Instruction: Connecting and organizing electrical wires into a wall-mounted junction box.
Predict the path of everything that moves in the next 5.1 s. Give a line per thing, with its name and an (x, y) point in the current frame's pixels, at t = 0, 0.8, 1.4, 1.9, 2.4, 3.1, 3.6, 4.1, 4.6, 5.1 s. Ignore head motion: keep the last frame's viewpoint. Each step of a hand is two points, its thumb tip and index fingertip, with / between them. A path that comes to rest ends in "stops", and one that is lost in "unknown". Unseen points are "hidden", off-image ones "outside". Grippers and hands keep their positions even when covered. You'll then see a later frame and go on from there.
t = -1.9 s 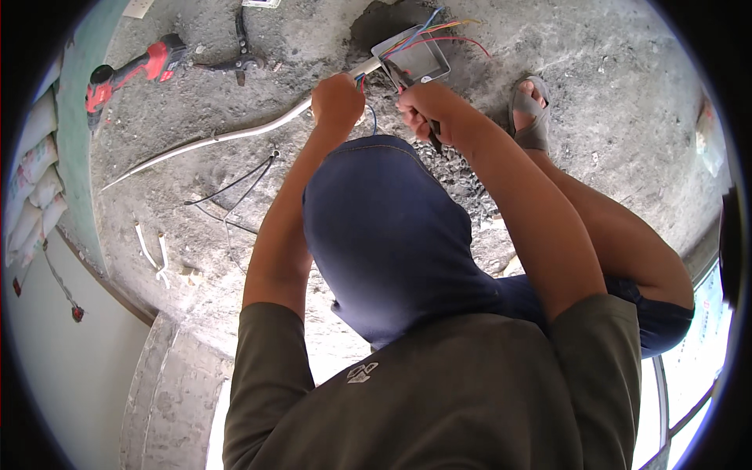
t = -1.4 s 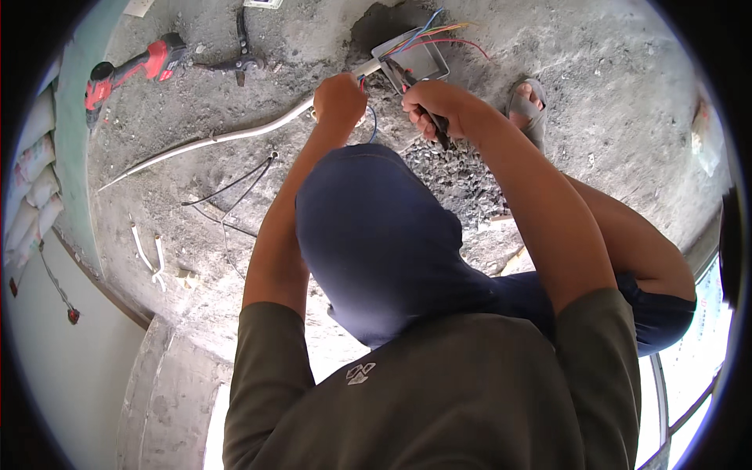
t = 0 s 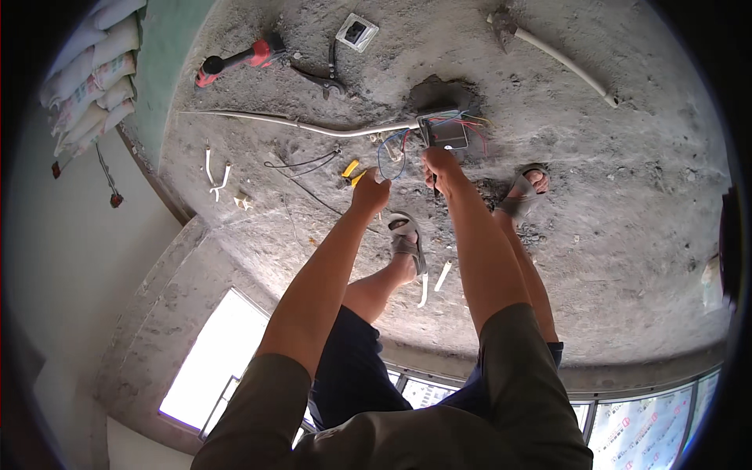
left hand: (386, 182)/(373, 168) (388, 150)/(390, 158) (390, 144)/(395, 150) (398, 145)/(398, 145) (396, 141)/(398, 143) (393, 135)/(401, 142) (402, 145)/(405, 149) (395, 142)/(398, 144) (397, 140)/(397, 140) (401, 137)/(401, 138)
right hand: (418, 157)/(418, 160) (415, 165)/(416, 172) (425, 166)/(427, 166) (422, 166)/(429, 168) (424, 166)/(427, 168) (428, 170)/(427, 165) (430, 165)/(436, 167) (421, 165)/(422, 170) (428, 170)/(426, 166) (428, 165)/(430, 167)

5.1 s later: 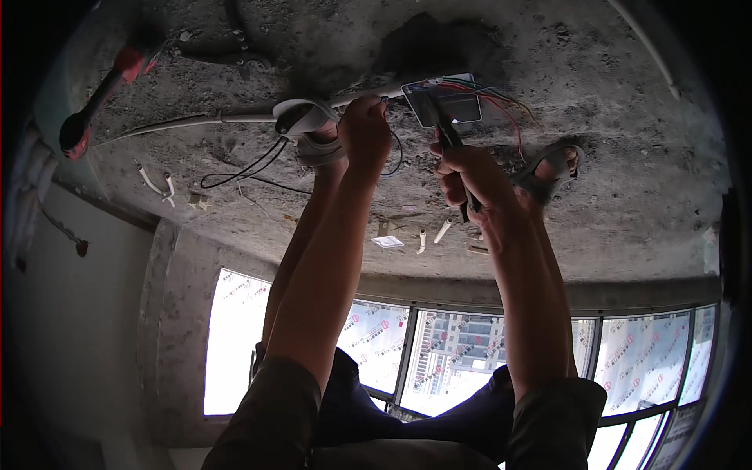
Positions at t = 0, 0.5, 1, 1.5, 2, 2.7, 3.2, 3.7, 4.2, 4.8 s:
black and red pliers: (451, 141) (455, 137) (452, 142) (460, 140) (459, 145) (462, 148) (452, 147) (458, 151) (469, 146) (467, 145)
blue wire: (399, 155) (397, 157) (393, 155) (399, 155) (394, 154) (404, 155) (413, 151) (419, 140) (409, 151) (416, 148)
left hand: (383, 102)/(381, 102) (377, 105)/(379, 114) (372, 114)/(374, 118) (375, 104)/(377, 110) (383, 118)/(381, 123) (374, 109)/(391, 110) (374, 106)/(388, 108) (368, 103)/(385, 101) (378, 106)/(379, 116) (388, 107)/(388, 114)
right hand: (437, 157)/(439, 159) (438, 151)/(445, 154) (444, 166)/(434, 152) (448, 163)/(442, 150) (450, 165)/(447, 159) (451, 174)/(443, 159) (442, 170)/(433, 156) (450, 180)/(440, 162) (457, 161)/(449, 147) (454, 169)/(446, 152)

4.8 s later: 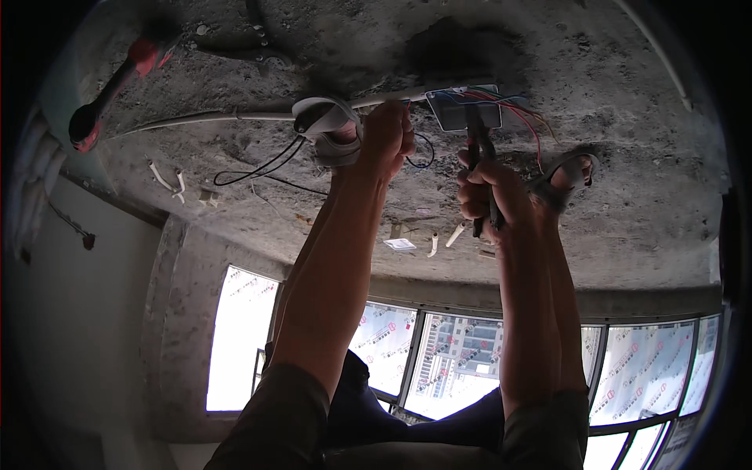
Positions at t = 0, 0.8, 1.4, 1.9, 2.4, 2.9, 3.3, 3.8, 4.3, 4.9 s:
black and red pliers: (479, 150) (467, 158) (471, 161) (473, 164) (481, 165) (474, 161) (515, 286) (496, 306) (462, 336) (506, 352)
bundle of colored wires: (486, 96) (480, 95) (483, 97) (477, 99) (478, 100) (468, 188) stops
blue wire: (431, 153) (411, 153) (418, 156) (405, 155) (409, 156) (391, 157) stops
left hand: (400, 111)/(400, 117) (386, 108)/(390, 117) (400, 108)/(399, 111) (392, 107)/(391, 113) (399, 106)/(396, 111) (389, 173)/(387, 162) (427, 340)/(432, 317) (414, 284)/(419, 270) (412, 310)/(419, 294) (481, 370)/(482, 363)
right hand: (467, 174)/(459, 157) (455, 178)/(448, 165) (462, 185)/(459, 171) (462, 186)/(456, 169) (476, 200)/(466, 176) (459, 174)/(464, 172) (500, 305)/(511, 266) (479, 325)/(493, 288) (445, 360)/(452, 323) (493, 365)/(493, 350)

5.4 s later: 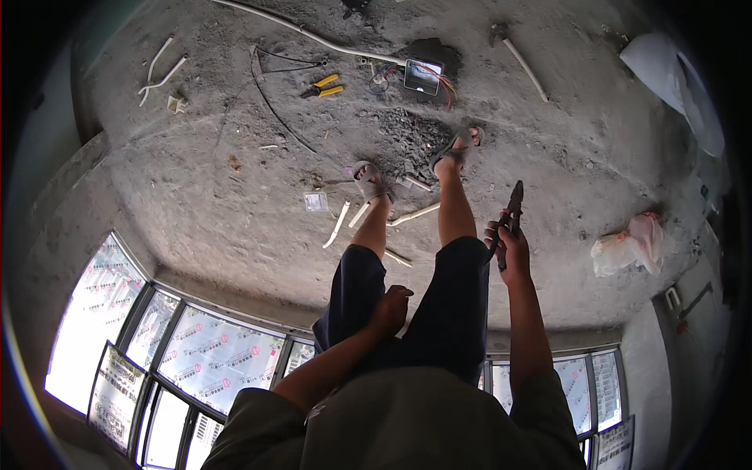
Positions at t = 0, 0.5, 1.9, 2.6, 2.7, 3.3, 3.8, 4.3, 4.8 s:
black and red pliers: (510, 217) (510, 153) (451, 114) (440, 105) (441, 106) (440, 98) (444, 101) (441, 100) (475, 141)
gray square junction box: (423, 78) (423, 78) (434, 69) (423, 71) (425, 70) (424, 72) (420, 88) (422, 103) (422, 103)
bundle of colored wires: (441, 79) (441, 79) (441, 79) (441, 79) (441, 79) (441, 79) (441, 79) (425, 69) (424, 100)
blue wire: (381, 87) (381, 87) (381, 87) (381, 87) (381, 87) (381, 87) (381, 87) (415, 64) (431, 95)
left hand: (404, 300)/(409, 293) (380, 130)/(387, 131) (410, 67)/(416, 67) (396, 74)/(412, 68) (397, 72)/(413, 69) (399, 74)/(411, 74) (385, 77)/(378, 86) (373, 62)/(369, 60) (365, 96)/(369, 96)
right hand: (503, 227)/(502, 213) (507, 159)/(512, 155) (451, 124)/(448, 123) (435, 99)/(431, 108) (434, 98)/(430, 107) (435, 96)/(431, 104) (442, 102)/(437, 104) (444, 104)/(438, 106) (478, 153)/(469, 153)

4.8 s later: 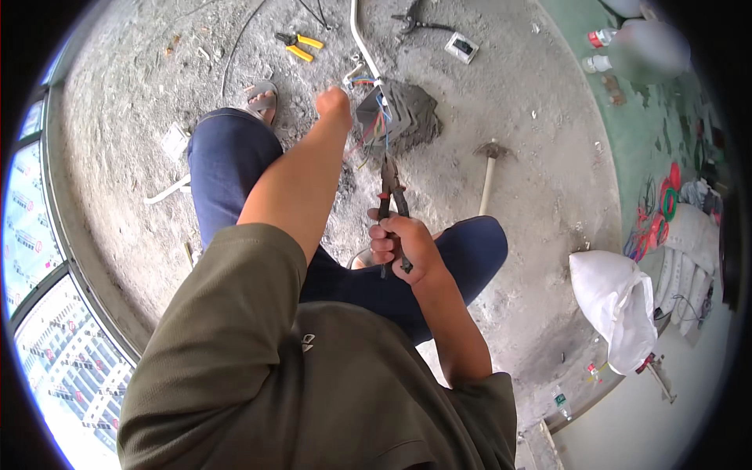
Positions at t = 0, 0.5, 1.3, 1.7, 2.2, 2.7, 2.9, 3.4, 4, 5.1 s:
black and red pliers: (392, 206) (419, 225) (422, 242) (422, 246) (419, 250) (419, 247) (422, 249) (429, 247) stops
bundle of colored wires: (376, 129) (396, 131) (396, 134) (393, 137) (394, 137) (396, 143) (399, 146) (399, 142) (391, 145) (407, 147)
blue wire: (387, 135) (399, 138) (396, 144) (393, 145) (395, 147) (394, 148) (397, 148) (403, 148) (395, 153) (410, 152)
left hand: (329, 85)/(330, 91) (369, 80)/(390, 93) (384, 81)/(390, 83) (384, 86)/(390, 90) (386, 85)/(390, 90) (393, 94)/(393, 95) (394, 94)/(393, 96) (372, 82)/(386, 85) (367, 81)/(377, 85) (384, 87)/(385, 89)
right hand: (384, 221)/(370, 213) (414, 243)/(400, 233) (421, 268)/(404, 256) (421, 272)/(403, 262) (420, 275)/(402, 264) (421, 272)/(402, 262) (423, 272)/(404, 263) (431, 271)/(411, 260) (431, 274)/(409, 263) (422, 276)/(410, 265)

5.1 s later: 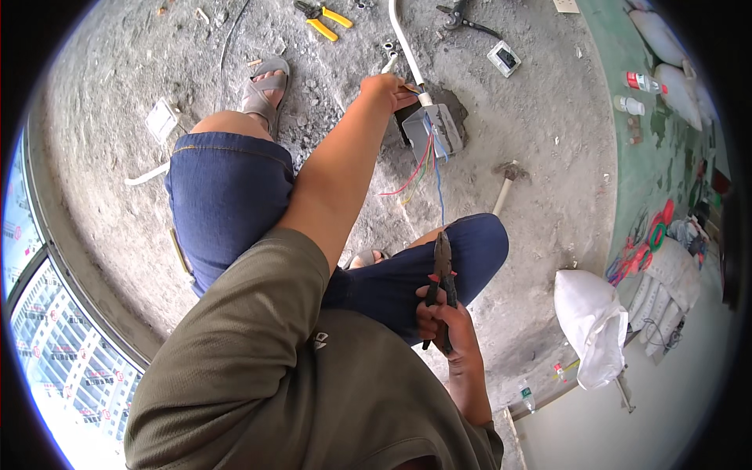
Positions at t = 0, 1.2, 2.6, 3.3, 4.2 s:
black and red pliers: (443, 282) (505, 211) hidden hidden hidden
gray square junction box: (432, 133) (432, 133) (414, 131) (424, 132) (424, 130)
left hand: (403, 80)/(404, 81) (412, 77)/(417, 89) (403, 74)/(406, 86) (402, 77)/(404, 83) (407, 88)/(409, 91)
right hand: (435, 308)/(423, 292) (505, 228)/(509, 223) (444, 133)/(442, 116) (437, 121)/(446, 110) (443, 117)/(430, 123)

